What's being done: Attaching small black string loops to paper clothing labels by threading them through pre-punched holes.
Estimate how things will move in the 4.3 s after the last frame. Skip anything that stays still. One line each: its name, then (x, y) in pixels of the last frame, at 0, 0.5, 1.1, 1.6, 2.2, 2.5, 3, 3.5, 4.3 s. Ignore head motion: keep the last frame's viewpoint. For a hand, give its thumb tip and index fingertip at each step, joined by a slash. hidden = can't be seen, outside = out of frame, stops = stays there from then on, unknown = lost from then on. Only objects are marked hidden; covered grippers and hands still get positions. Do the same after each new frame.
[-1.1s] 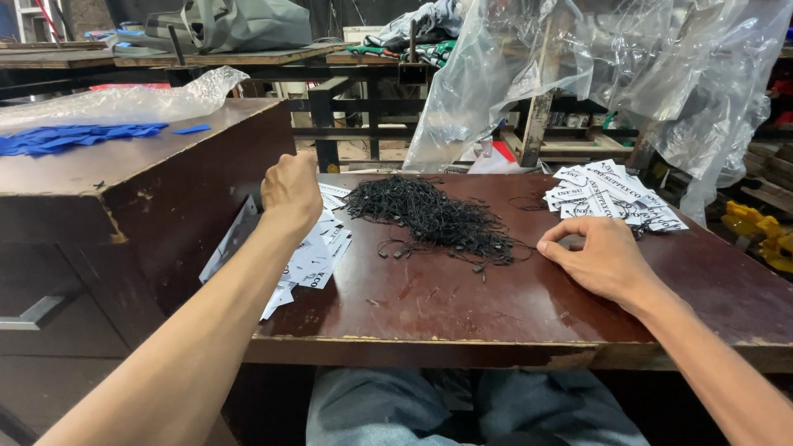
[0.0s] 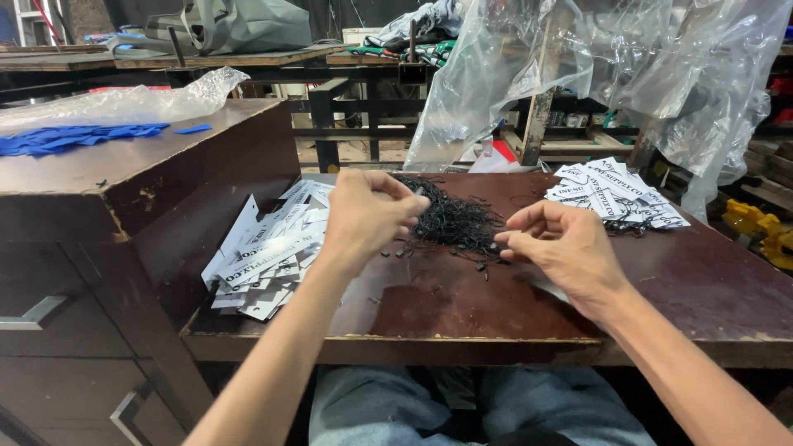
white printed paper label: hidden (440, 250) (447, 257) (447, 258) (446, 255) (451, 252) (454, 255) (458, 266) (463, 266)
small black string loop: (498, 248) (484, 245) (478, 247) (473, 244) (473, 248) (475, 247) (480, 249) hidden hidden
left hand: (420, 206)/(417, 201) (460, 225)/(458, 222) (465, 230)/(464, 232) (466, 232)/(466, 234) (464, 229)/(464, 232) (468, 234)/(465, 232) (476, 238)/(469, 232) (478, 239)/(467, 228) (471, 242)/(468, 226)
right hand: (499, 240)/(504, 225) (486, 236)/(485, 212) (475, 238)/(493, 203) (462, 236)/(473, 231) (464, 241)/(462, 230) (469, 242)/(475, 220) (475, 235)/(483, 217) (473, 237)/(479, 217) (479, 236)/(480, 209)

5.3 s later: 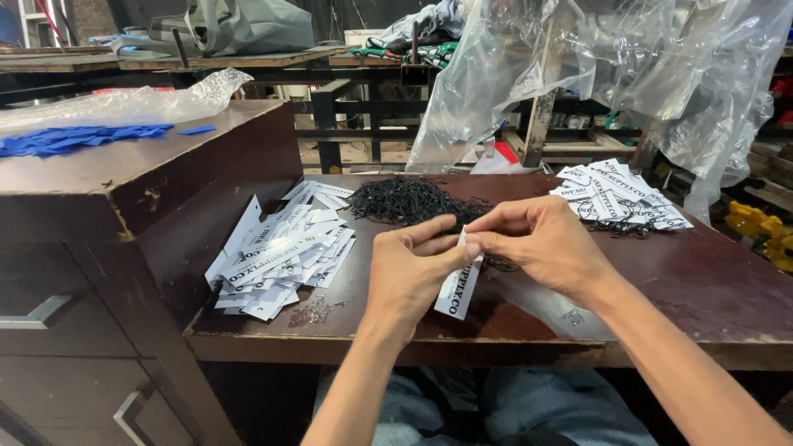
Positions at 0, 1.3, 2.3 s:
white printed paper label: (460, 278) (420, 273) (382, 261)
left hand: (481, 249)/(459, 221) (420, 257)/(420, 226) (393, 223)/(384, 213)
right hand: (467, 241)/(462, 234) (437, 264)/(441, 269) (480, 239)/(470, 232)

